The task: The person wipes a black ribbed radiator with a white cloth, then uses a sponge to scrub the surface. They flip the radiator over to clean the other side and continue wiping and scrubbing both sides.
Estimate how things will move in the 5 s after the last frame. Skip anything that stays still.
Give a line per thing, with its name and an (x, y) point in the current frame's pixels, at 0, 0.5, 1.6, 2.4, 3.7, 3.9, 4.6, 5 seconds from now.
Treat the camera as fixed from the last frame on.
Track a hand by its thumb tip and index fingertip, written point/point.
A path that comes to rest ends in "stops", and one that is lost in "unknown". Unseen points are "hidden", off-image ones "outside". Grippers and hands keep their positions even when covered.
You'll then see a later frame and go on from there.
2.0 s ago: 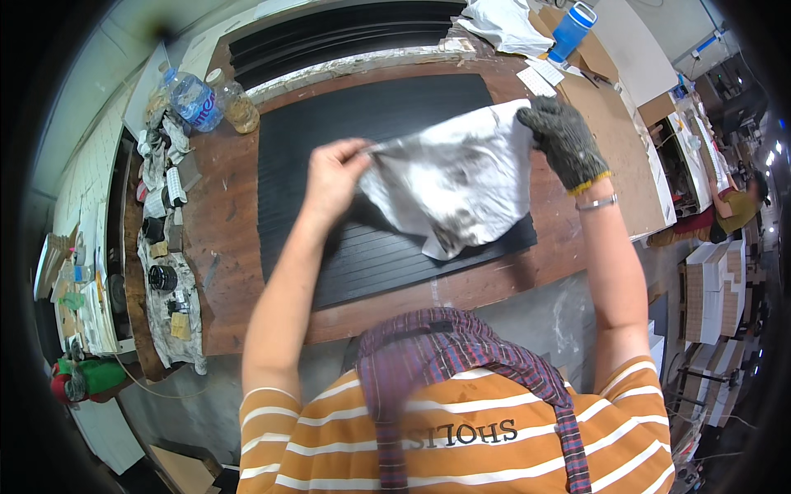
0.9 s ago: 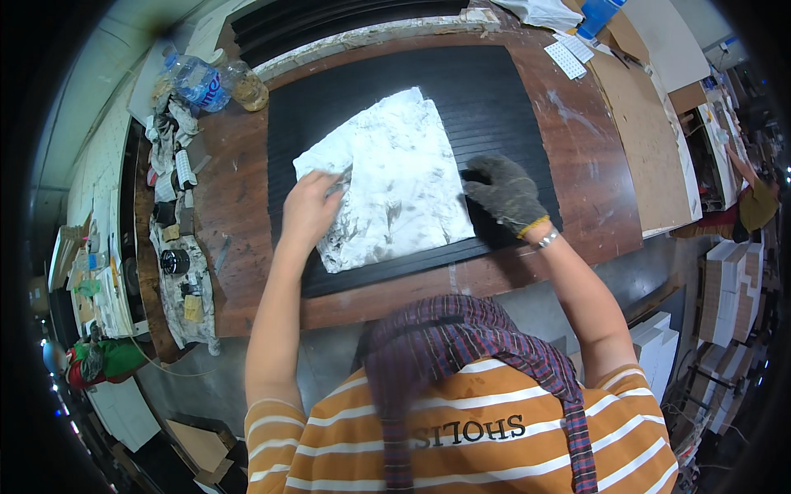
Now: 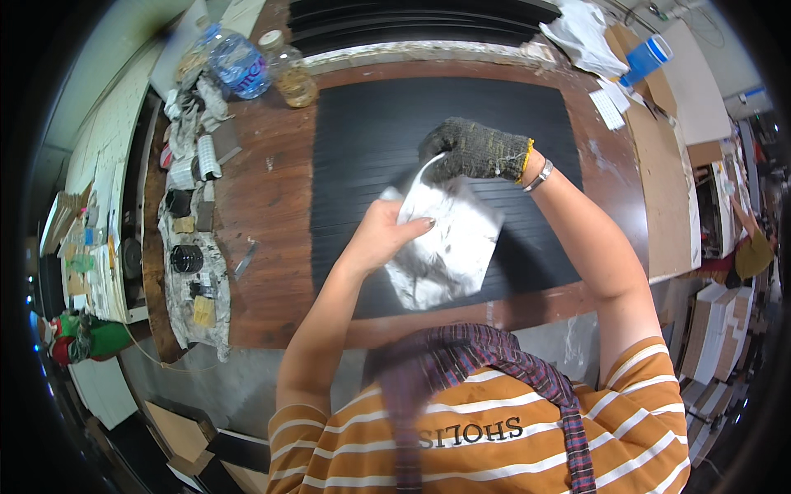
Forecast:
stained white cloth: (442, 241) (258, 209) (287, 181) (249, 197) (422, 126) (347, 99) (348, 112) (276, 154)
small clear bottle of yellowish liquid: (289, 72) (292, 70) (330, 120) (249, 99) (261, 100) stops
left hand: (425, 222)/(430, 214) (238, 214)/(245, 198) (268, 177)/(280, 163) (223, 203)/(228, 190) (445, 148)/(444, 117) (401, 115)/(390, 88) (396, 127)/(386, 101) (326, 159)/(310, 142)
right hand: (424, 174)/(418, 162) (283, 92)/(309, 50) (350, 120)/(335, 100) (260, 119)/(249, 89) (478, 92)/(478, 81) stops

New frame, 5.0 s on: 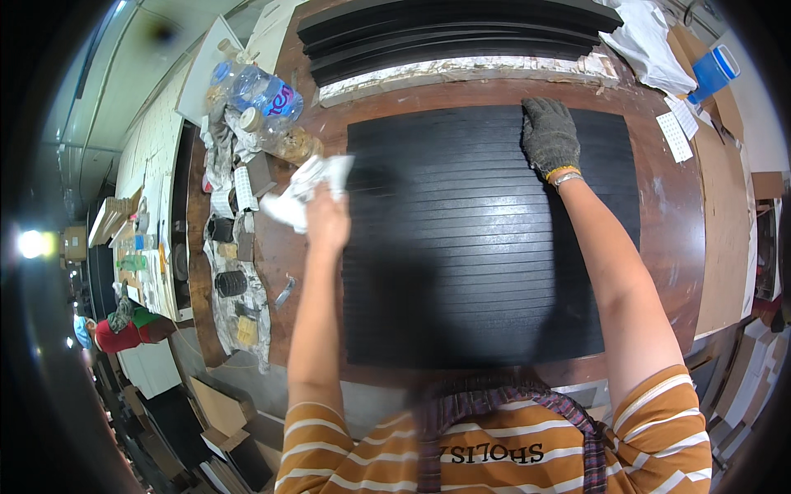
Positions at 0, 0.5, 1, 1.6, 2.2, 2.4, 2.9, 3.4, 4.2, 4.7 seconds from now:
stained white cloth: (309, 193) (353, 213) (309, 214) (351, 267) (321, 273) (348, 276) (511, 247) (476, 227) (432, 258) (322, 281)
left hand: (361, 197)/(345, 177) (353, 220)/(332, 202) (359, 227)/(345, 211) (361, 287)/(363, 273) (335, 268)/(352, 272) (397, 282)/(392, 264) (526, 292)/(555, 264) (490, 278)/(525, 252) (434, 303)/(447, 277) (367, 285)/(351, 259)
right hand: (530, 116)/(527, 100) (532, 114)/(530, 100) (532, 114)/(530, 96) (592, 326)/(615, 282) (617, 278)/(642, 241) (617, 271)/(643, 241) (616, 270)/(638, 244) (616, 272)/(633, 248) (624, 270)/(635, 245) (627, 264)/(639, 240)

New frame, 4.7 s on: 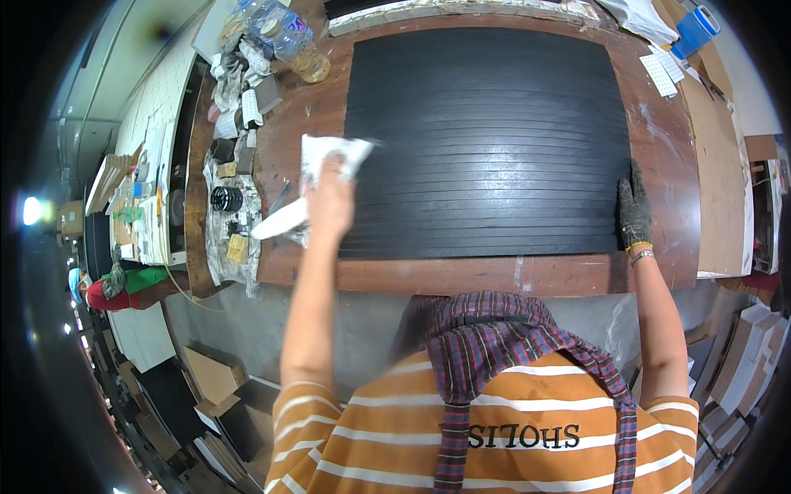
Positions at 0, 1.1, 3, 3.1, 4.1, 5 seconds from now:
stained white cloth: (319, 179) (329, 107) (318, 247) (320, 244) (589, 200) (593, 159)
left hand: (363, 183)/(348, 160) (386, 98)/(371, 82) (325, 253)/(333, 248) (327, 251)/(334, 246) (562, 247)/(600, 236) (574, 214)/(608, 187)
right hand: (622, 181)/(632, 160) (621, 183)/(632, 163) (626, 212)/(633, 197) (626, 212)/(633, 197) (598, 241)/(625, 209) (587, 253)/(617, 208)

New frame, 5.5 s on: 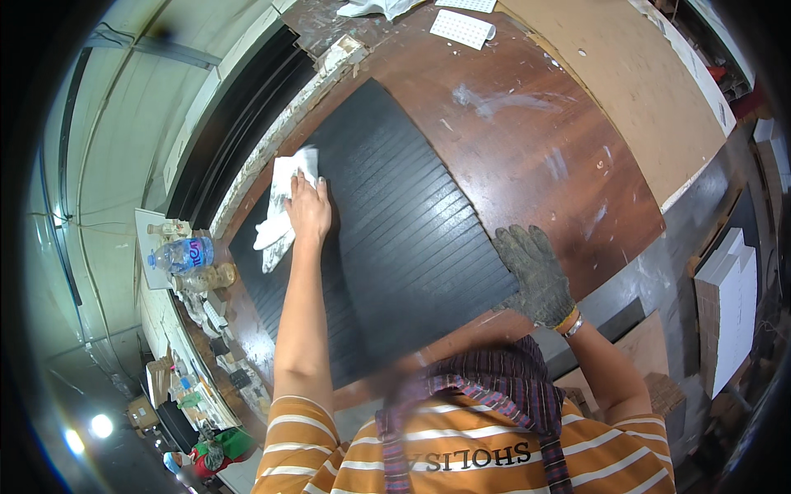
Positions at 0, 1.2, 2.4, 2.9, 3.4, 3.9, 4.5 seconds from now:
stained white cloth: (287, 204) (237, 269) (263, 330) (263, 330) (257, 338) (268, 320) (257, 310)
left hand: (352, 181)/(331, 162) (261, 259)/(246, 253) (231, 286)/(240, 283) (239, 230)/(245, 245) (277, 345)/(268, 336) (274, 313)/(269, 298) (257, 297)/(256, 298)
right hand: (494, 300)/(497, 241) (508, 289)/(505, 238) (536, 127)/(545, 139) (405, 63)/(440, 46) (277, 201)/(272, 164) (273, 206)/(280, 179) (274, 204)/(284, 180)

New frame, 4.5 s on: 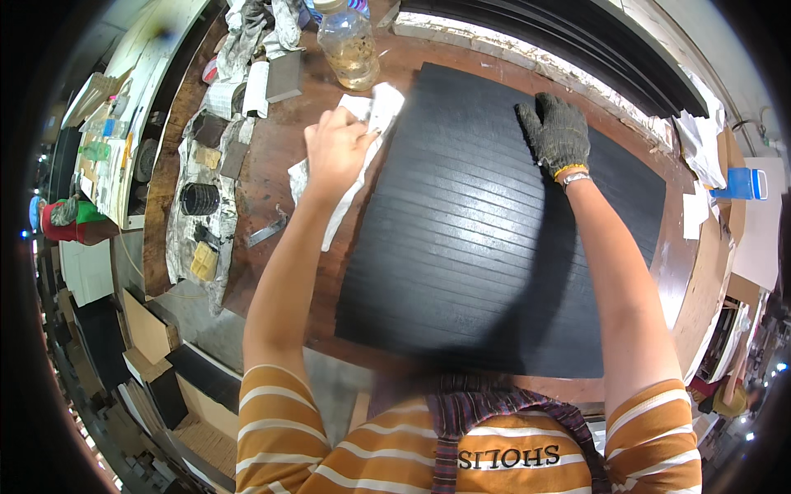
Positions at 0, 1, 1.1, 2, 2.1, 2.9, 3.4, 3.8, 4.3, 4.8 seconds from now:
stained white cloth: (349, 154) (266, 80) (266, 65) (259, 108) (237, 76) (390, 173) (389, 100) (391, 102) (395, 114) (399, 191)
small clear bottle of yellowish liquid: (349, 47) (349, 47) (349, 47) (278, 48) (281, 40) (330, 41) stops
left hand: (375, 146)/(371, 144) (249, 24)/(249, 7) outside (214, 96)/(223, 90) (203, 49)/(205, 43) (386, 191)/(404, 169) (401, 127)/(405, 91) (399, 127)/(405, 94) (405, 160)/(419, 121) (386, 220)/(404, 192)

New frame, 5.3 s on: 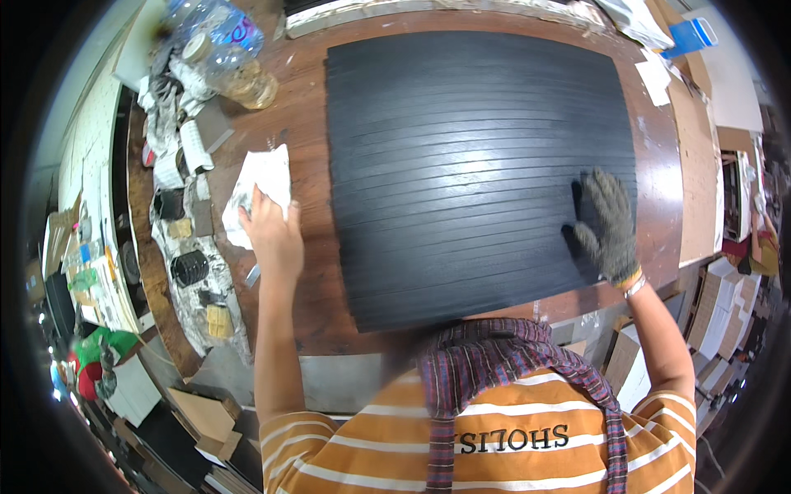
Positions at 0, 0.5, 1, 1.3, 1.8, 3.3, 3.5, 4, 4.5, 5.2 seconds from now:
stained white cloth: (258, 194) (384, 194) (375, 181) (420, 173) (537, 162) (292, 308) stops
bunch of long black strips: (470, 53) (470, 53) (470, 53) (470, 53) (470, 53) (470, 53) (470, 53) (475, 73) (482, 71) (502, 25)
left hand: (313, 205)/(298, 187) (438, 221)/(444, 185) (437, 207)/(443, 186) (465, 200)/(471, 183) (588, 200)/(593, 183) (254, 249)/(222, 250) (279, 141)/(277, 153) (311, 48)/(292, 89) (327, 50)/(312, 94) (308, 27)/(307, 42)
right hand: (571, 224)/(589, 178) (564, 262)/(576, 228) (559, 265)/(569, 230) (555, 266)/(566, 231) (549, 268)/(565, 228) (625, 224)/(631, 203) (640, 161)/(630, 154) (583, 52)/(587, 51) (589, 66)/(590, 72) (617, 34)/(606, 40)

